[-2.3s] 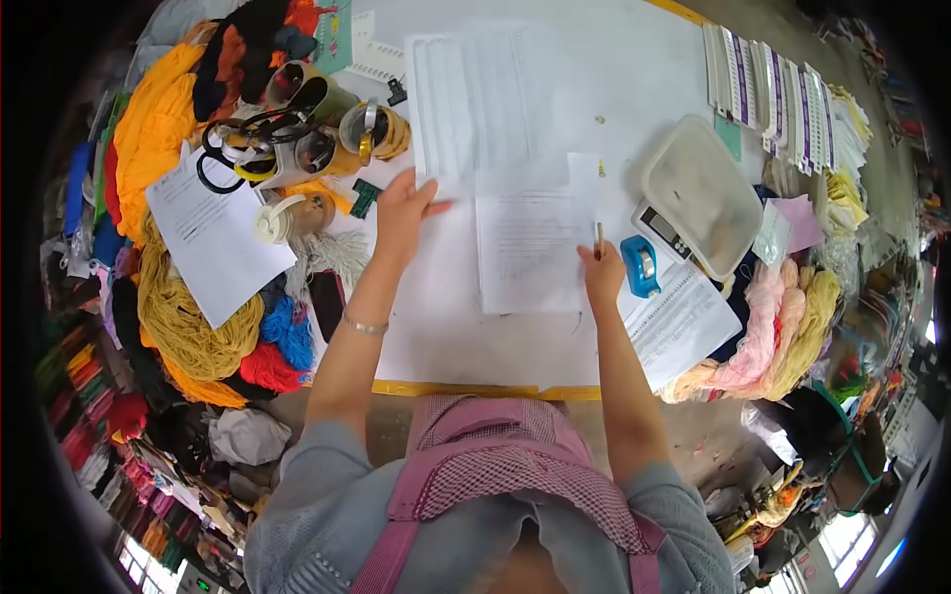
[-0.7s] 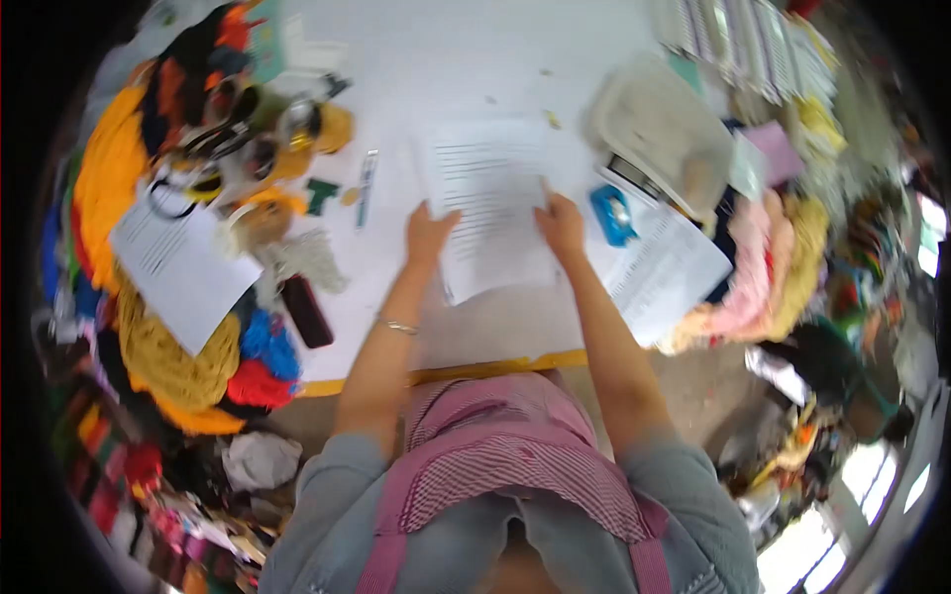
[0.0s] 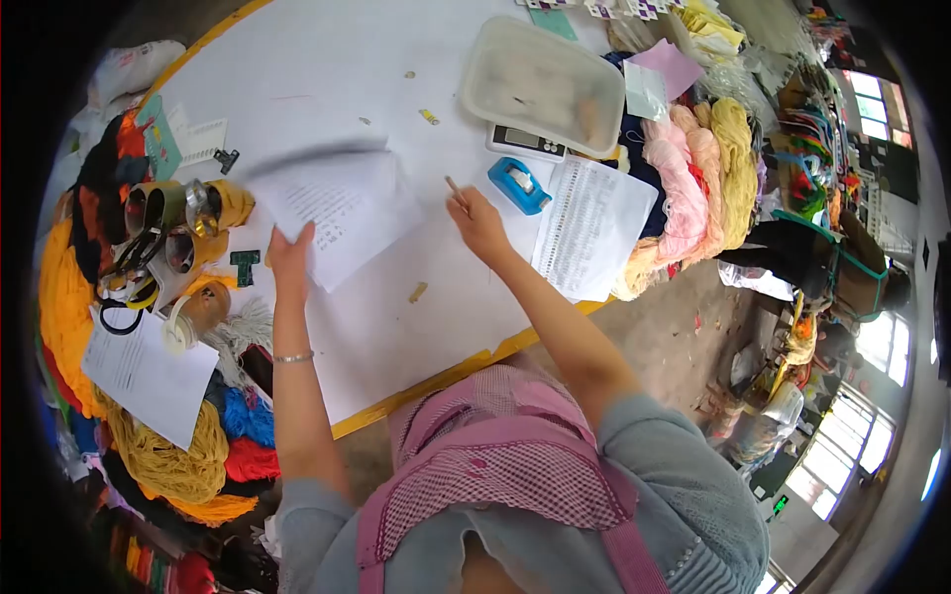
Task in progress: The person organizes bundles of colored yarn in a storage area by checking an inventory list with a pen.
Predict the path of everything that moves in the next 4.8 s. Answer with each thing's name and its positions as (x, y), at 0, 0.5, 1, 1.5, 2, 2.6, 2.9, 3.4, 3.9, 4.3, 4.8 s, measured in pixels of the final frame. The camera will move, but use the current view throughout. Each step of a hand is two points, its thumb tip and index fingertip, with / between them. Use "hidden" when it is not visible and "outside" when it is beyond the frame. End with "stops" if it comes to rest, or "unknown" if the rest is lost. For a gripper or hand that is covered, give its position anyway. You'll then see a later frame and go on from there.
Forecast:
inventory list with color swatches: (591, 230) (590, 227) (584, 228) (546, 481) outside outside outside outside outside outside outside
slim brown pen: (455, 190) (406, 208) (406, 208) hidden hidden hidden hidden hidden hidden hidden hidden
left hand: (308, 226)/(295, 212) (289, 270)/(281, 251) (376, 396)/(379, 388) (469, 519)/(450, 513) outside outside outside outside outside outside outside
right hand: (448, 201)/(455, 202) (574, 229)/(604, 220) (614, 232)/(630, 232) (520, 469)/(514, 466) outside outside outside outside outside outside outside

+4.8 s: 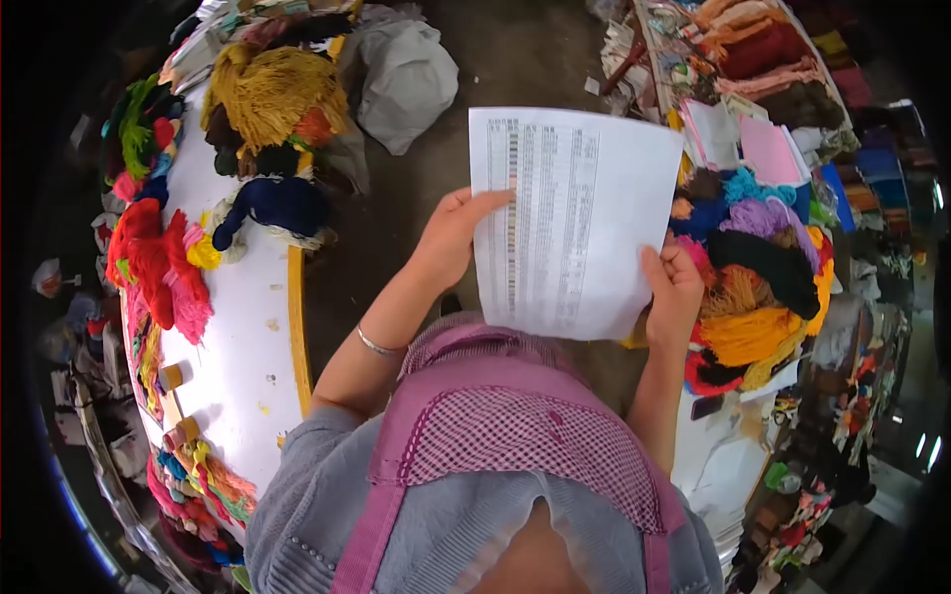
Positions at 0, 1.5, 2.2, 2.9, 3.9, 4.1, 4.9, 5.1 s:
inventory list with color swatches: (571, 223) (621, 207) (576, 178) (526, 38) (430, 17) (425, 29) (404, 43) (402, 42)
left hand: (504, 197)/(521, 196) (564, 206)/(578, 201) (530, 169)/(544, 168) (490, 42)/(493, 46) (415, 31)/(416, 24) (413, 41)/(413, 36) (393, 49)/(393, 48) (389, 51)/(387, 48)
right hand: (647, 249)/(648, 257) (686, 245)/(684, 251) (649, 213)/(651, 222) (595, 51)/(592, 53) (433, 25)/(441, 30) (411, 34)/(424, 36) (384, 32)/(372, 25) (397, 38)/(385, 23)

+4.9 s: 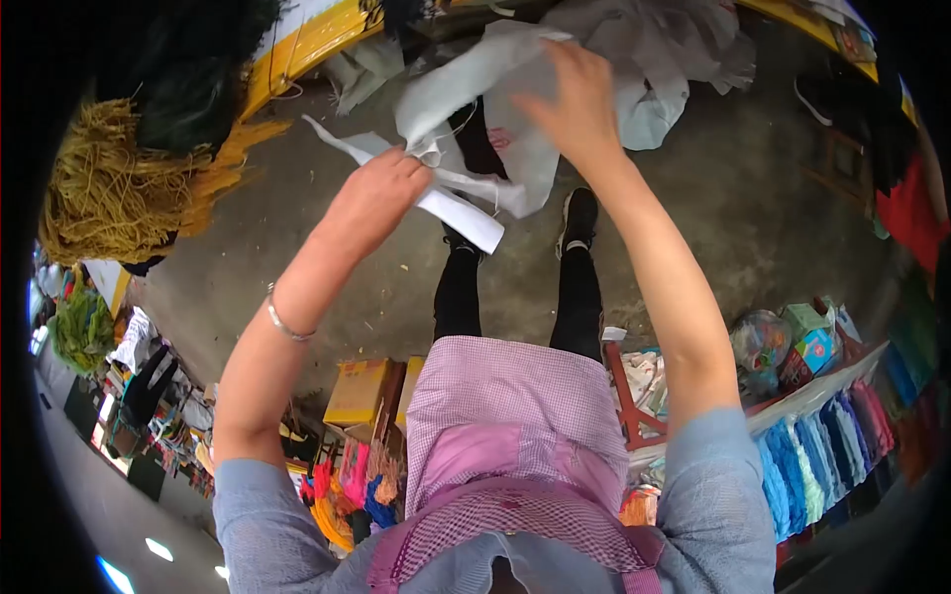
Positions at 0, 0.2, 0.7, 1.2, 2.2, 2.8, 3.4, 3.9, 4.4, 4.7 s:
inventory list with color swatches: (443, 205) (409, 231) (384, 284) (368, 281) (344, 263) (326, 253) (312, 248) (321, 272) (305, 241) (308, 248)
white woven sack with red markings: (483, 119) (485, 121) (469, 132) (474, 139) (457, 133) (482, 154) (400, 150) (380, 170) (359, 172) (355, 157)
light orange yarn bundle: hidden hidden hidden hidden (377, 144) (367, 156) (346, 182) (336, 164) (334, 100) (390, 119)
left hand: (407, 190)/(413, 185) (364, 212)/(370, 203) (343, 266)/(347, 258) (325, 269)/(331, 256) (299, 248)/(297, 235) (289, 239)/(289, 220) (265, 248)/(267, 230) (275, 265)/(280, 247) (261, 236)/(267, 216) (263, 239)/(269, 218)
right hand: (519, 99)/(548, 49) (545, 116)/(595, 69) (494, 95)/(494, 92) (544, 162)/(523, 155) (483, 70)/(485, 62) (504, 145)/(505, 136) (632, 138)/(567, 98) (555, 66)/(482, 56) outside (541, 37)/(488, 36)

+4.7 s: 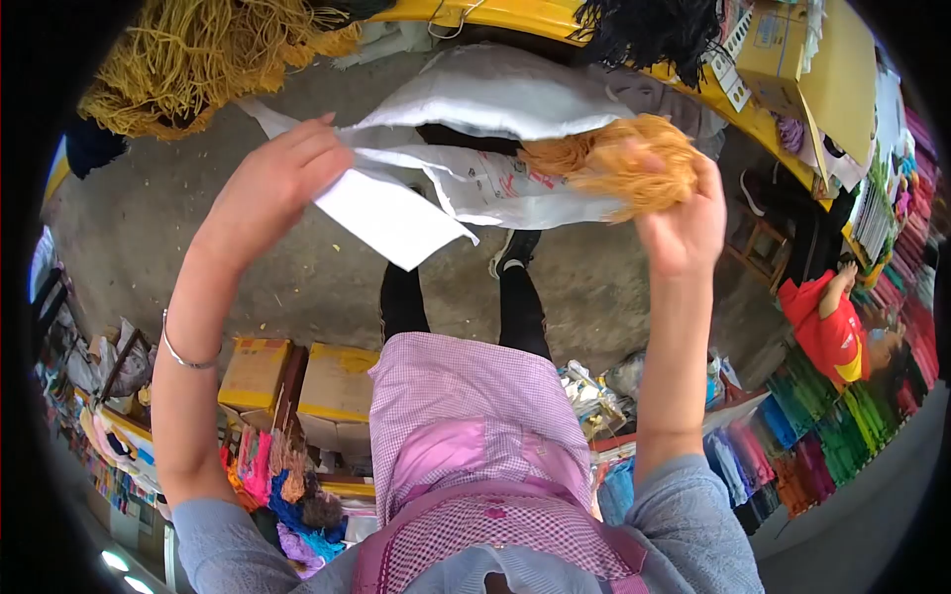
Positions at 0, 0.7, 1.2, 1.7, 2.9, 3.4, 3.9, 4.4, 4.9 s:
inventory list with color swatches: (379, 212) (400, 202) (349, 150) (519, 286) (576, 217) (603, 298) (522, 178) (564, 147) (547, 153)
white woven sack with red markings: (483, 141) (505, 149) (519, 136) (550, 107) stops
white woven sack with a small black mark: hidden hidden hidden (614, 122) (620, 154) (660, 216) (644, 221) (663, 211) (664, 208)
light orange yarn bundle: (621, 163) (516, 100) (497, 105) hidden hidden hidden hidden hidden hidden
left hand: (310, 179)/(343, 157) (336, 160)/(375, 133) (311, 149)/(342, 122) (472, 310)/(497, 292) (581, 160)/(583, 165) (588, 245)/(596, 243) (542, 143)/(539, 139) (574, 99)/(572, 94) (573, 104)/(577, 104)
right hand: (692, 152)/(665, 129) (568, 132)/(600, 101) (586, 141)/(597, 130) (594, 140)/(616, 144) (660, 144)/(671, 140) (739, 187)/(728, 183) (748, 194)/(738, 200) (764, 172)/(748, 191) (762, 174)/(755, 179)

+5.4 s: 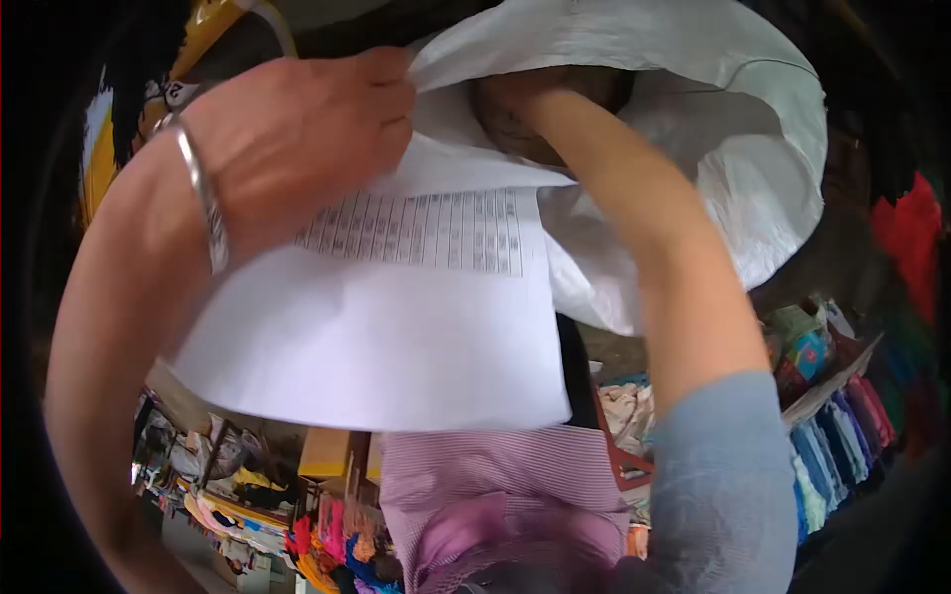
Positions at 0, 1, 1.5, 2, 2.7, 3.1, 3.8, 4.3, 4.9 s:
inventory list with color swatches: (394, 304) (357, 281) (428, 274) (412, 204) (349, 170) (276, 308) hidden hidden hidden
white woven sack with a small black mark: (669, 148) (649, 142) (605, 142) (558, 88) outside hidden hidden hidden hidden
mustard yellow yarn bundle: hidden hidden hidden hidden (670, 52) (714, 6) hidden hidden hidden
left hand: (338, 132)/(362, 129) (274, 144)/(295, 127) (374, 191)/(411, 156) (336, 126)/(372, 94) (309, 73)/(351, 66) (212, 218)/(221, 201) unknown
right hand: (485, 66)/(489, 56) (620, 84)/(609, 67) (559, 141)/(562, 131) (520, 95)/(527, 87) (790, 80)/(769, 49) (853, 85)/(870, 96) unknown

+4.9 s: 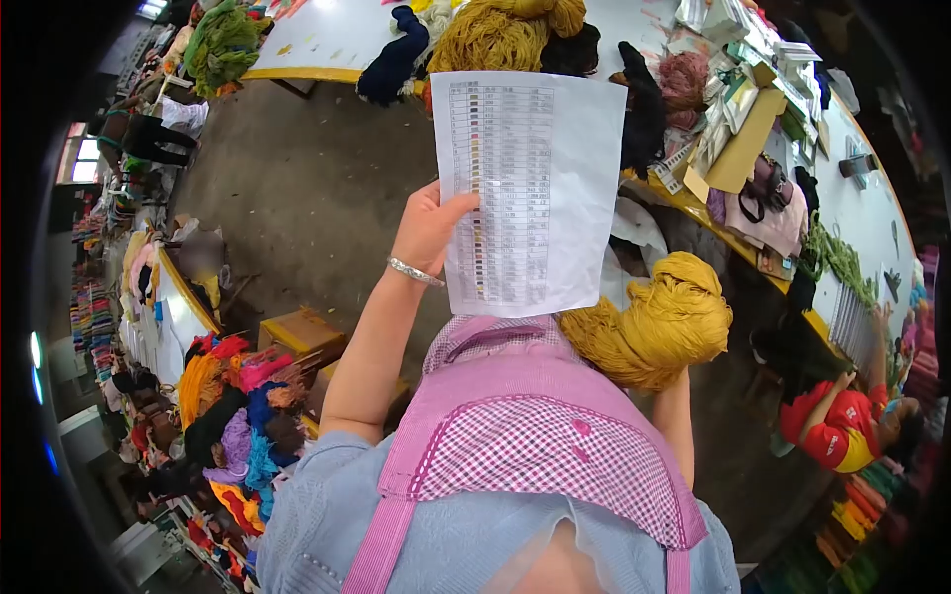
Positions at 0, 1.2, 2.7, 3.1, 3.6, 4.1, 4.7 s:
inventory list with color swatches: (526, 193) (581, 114) (559, 131) stops
mustard yellow yarn bundle: (657, 321) hidden (516, 369) (542, 382) (504, 386) (545, 373) (524, 393)
left hand: (476, 197)/(484, 181) (564, 102)/(564, 86) (499, 356)/(536, 362) (503, 370)/(525, 377) (477, 361)/(516, 372) (493, 353)/(504, 353) (504, 358)/(509, 337)

